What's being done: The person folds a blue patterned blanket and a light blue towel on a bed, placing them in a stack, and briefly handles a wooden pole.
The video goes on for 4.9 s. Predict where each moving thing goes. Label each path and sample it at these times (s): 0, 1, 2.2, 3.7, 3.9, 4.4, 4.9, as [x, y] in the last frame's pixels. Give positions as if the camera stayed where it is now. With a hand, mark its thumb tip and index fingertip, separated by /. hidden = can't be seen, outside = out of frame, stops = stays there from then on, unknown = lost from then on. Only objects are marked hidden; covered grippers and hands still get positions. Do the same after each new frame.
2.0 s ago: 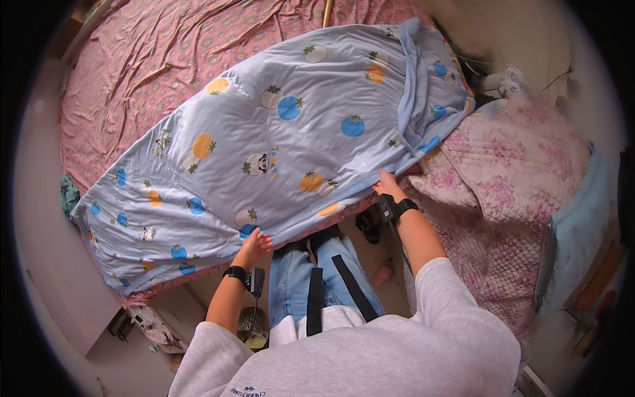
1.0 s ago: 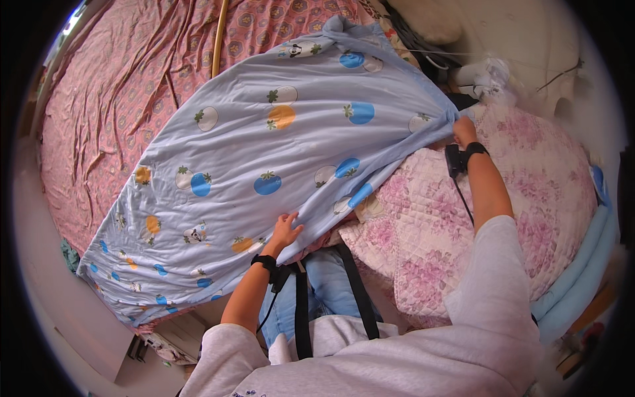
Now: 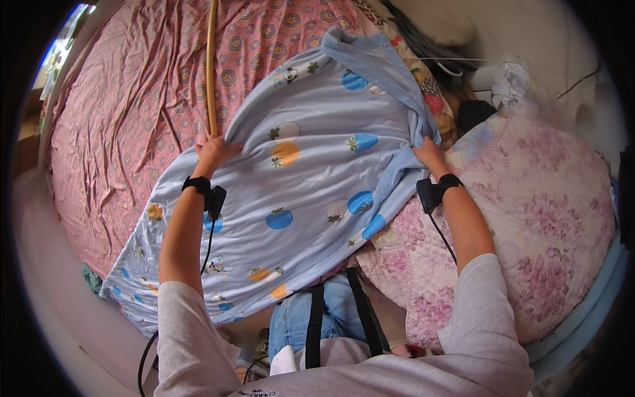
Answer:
light blue fruit-patterned blanket: [268, 194] [213, 257] [216, 244] [218, 247] [218, 248] [194, 295] [178, 327]
left hand: [239, 148]/[225, 141] [184, 217]/[185, 220] [272, 223]/[271, 198] [258, 264]/[258, 264] [248, 278]/[249, 278] [260, 286]/[260, 277] [268, 343]/[262, 335]
right hand: [411, 149]/[427, 138] [324, 210]/[333, 205] [320, 225]/[319, 211] [338, 225]/[362, 216] [330, 215]/[356, 210] [278, 318]/[278, 306] [232, 307]/[253, 268]

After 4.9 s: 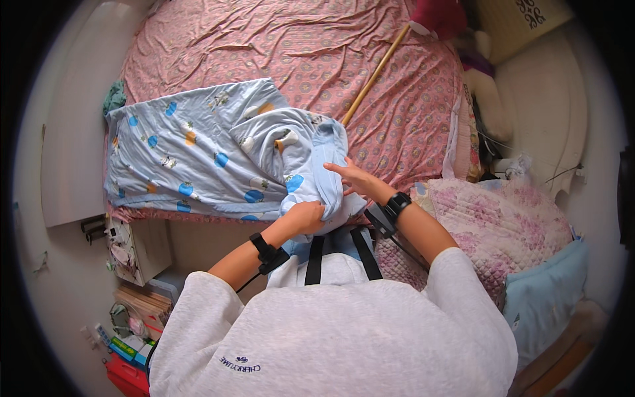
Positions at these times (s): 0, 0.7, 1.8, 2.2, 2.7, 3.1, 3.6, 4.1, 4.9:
light blue fruit-patterned blanket: [233, 159] [238, 159] [338, 144] [332, 147] [331, 150] [345, 141] [358, 53] [339, 133] [348, 122]
left hand: [321, 222]/[318, 214] [314, 225]/[320, 218] [366, 202]/[363, 201] [347, 208]/[345, 224] [315, 187]/[320, 195] [307, 169]/[312, 171] [233, 77]/[238, 76] [320, 199]/[320, 204] [314, 174]/[316, 178]
right hand: [327, 167]/[347, 162] [332, 167]/[333, 163] [455, 170]/[461, 169] [464, 171]/[458, 177] [468, 176]/[466, 180] [486, 168]/[485, 166] [533, 76]/[535, 74] [481, 176]/[480, 175] [458, 163]/[458, 165]

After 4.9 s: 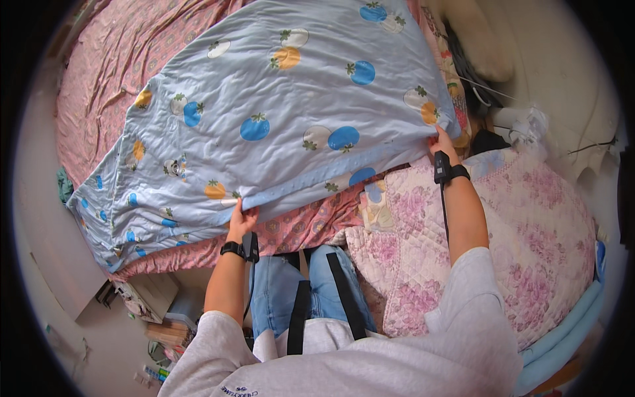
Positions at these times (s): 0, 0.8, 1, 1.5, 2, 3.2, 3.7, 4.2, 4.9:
light blue fruit-patterned blanket: [253, 124] [245, 136] [229, 146] [177, 183] [171, 182] [131, 207] [124, 207] [115, 221] [99, 227]
left hand: [239, 199]/[246, 200] [222, 203]/[233, 199] [198, 212]/[207, 207] [182, 246]/[184, 245] [167, 238]/[175, 232] [125, 251]/[134, 247] [128, 268]/[129, 264] [121, 264]/[125, 261] [115, 268]/[117, 269]
right hand: [437, 126]/[437, 129] [345, 161]/[341, 158] [284, 212]/[282, 213] [265, 206]/[267, 209] [235, 217]/[245, 218] [177, 232]/[179, 230] [179, 251]/[184, 253] [92, 211]/[95, 210] [78, 195]/[78, 193]

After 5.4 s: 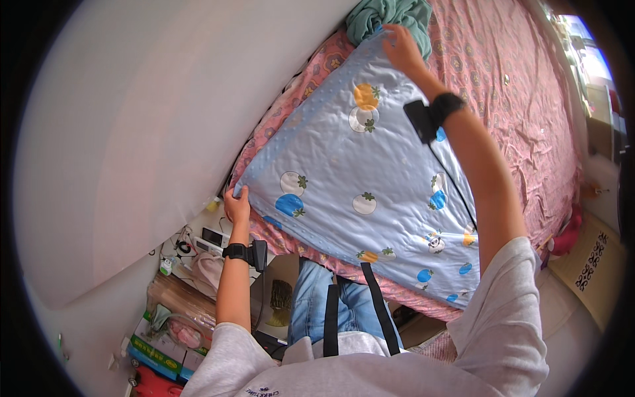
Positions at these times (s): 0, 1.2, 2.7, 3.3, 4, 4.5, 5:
light blue fruit-patterned blanket: [382, 184] [380, 221] [452, 228] [468, 250] [469, 234] [474, 229] [430, 201]
left hand: [243, 188]/[236, 190] [266, 260]/[258, 255] [347, 166]/[344, 163] [417, 273]/[422, 266] [429, 281]/[434, 271] [436, 295]/[440, 289] [439, 303]/[440, 298]
right hand: [387, 42]/[384, 29] [443, 82]/[436, 79] [390, 267]/[384, 263] [418, 301]/[413, 299] [470, 218]/[460, 215] [500, 186]/[496, 183] [506, 230]/[512, 230]

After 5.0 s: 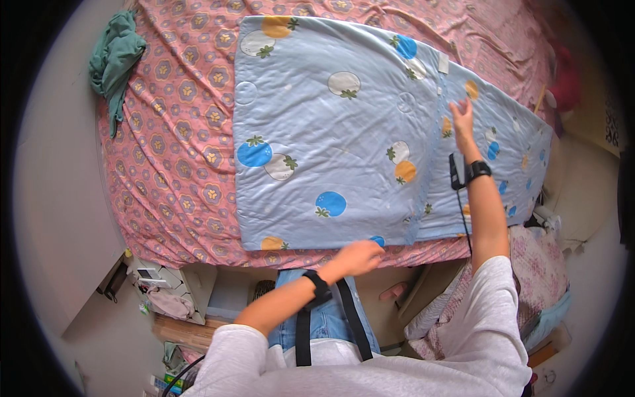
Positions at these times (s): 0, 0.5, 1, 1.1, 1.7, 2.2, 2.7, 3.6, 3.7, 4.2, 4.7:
light blue fruit-patterned blanket: [372, 139] [372, 139] [372, 139] [372, 139] [372, 139] [372, 139] [471, 158] [485, 176] [453, 162] [415, 161] [409, 170]
left hand: [376, 261]/[378, 251] [310, 256]/[314, 238] [387, 233]/[385, 214] [405, 230]/[403, 211] [440, 239]/[440, 227] [475, 224]/[483, 209] [477, 229]/[483, 207] [454, 204]/[451, 198] [436, 207]/[442, 201] [439, 205]/[430, 202] [444, 217]/[437, 211]
right hand: [449, 105]/[465, 101] [402, 216]/[419, 206] [414, 223]/[419, 207] [440, 226]/[446, 210] [483, 234]/[481, 231] [513, 211]/[514, 210] [520, 210]/[513, 208] [486, 220]/[490, 210] [468, 226]/[471, 213] [473, 122]/[477, 112] [473, 93]/[476, 87]

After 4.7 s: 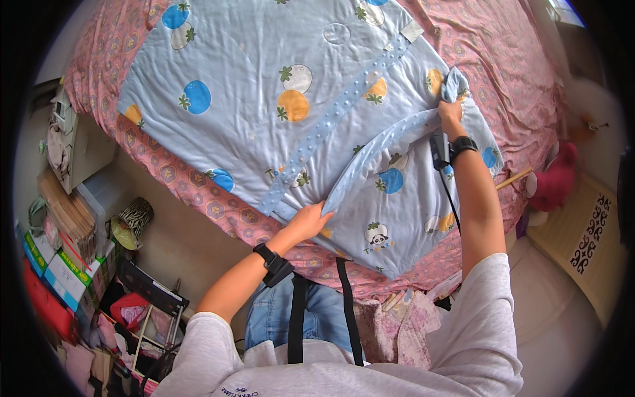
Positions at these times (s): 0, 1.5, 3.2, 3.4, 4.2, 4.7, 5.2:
light blue fruit-patterned blanket: [317, 134] [344, 132] [246, 72] [240, 53] [264, 61] [221, 146] [217, 221]
left hand: [332, 214]/[327, 205] [273, 204]/[270, 188] [137, 106]/[143, 105] [139, 103]/[141, 106] [150, 74]/[151, 78] [74, 123]/[94, 124] [78, 245]/[89, 235]
right hand: [442, 103]/[450, 102] [402, 243]/[406, 238] outside outside [272, 164]/[275, 168] [320, 282]/[314, 263] [330, 330]/[322, 321]

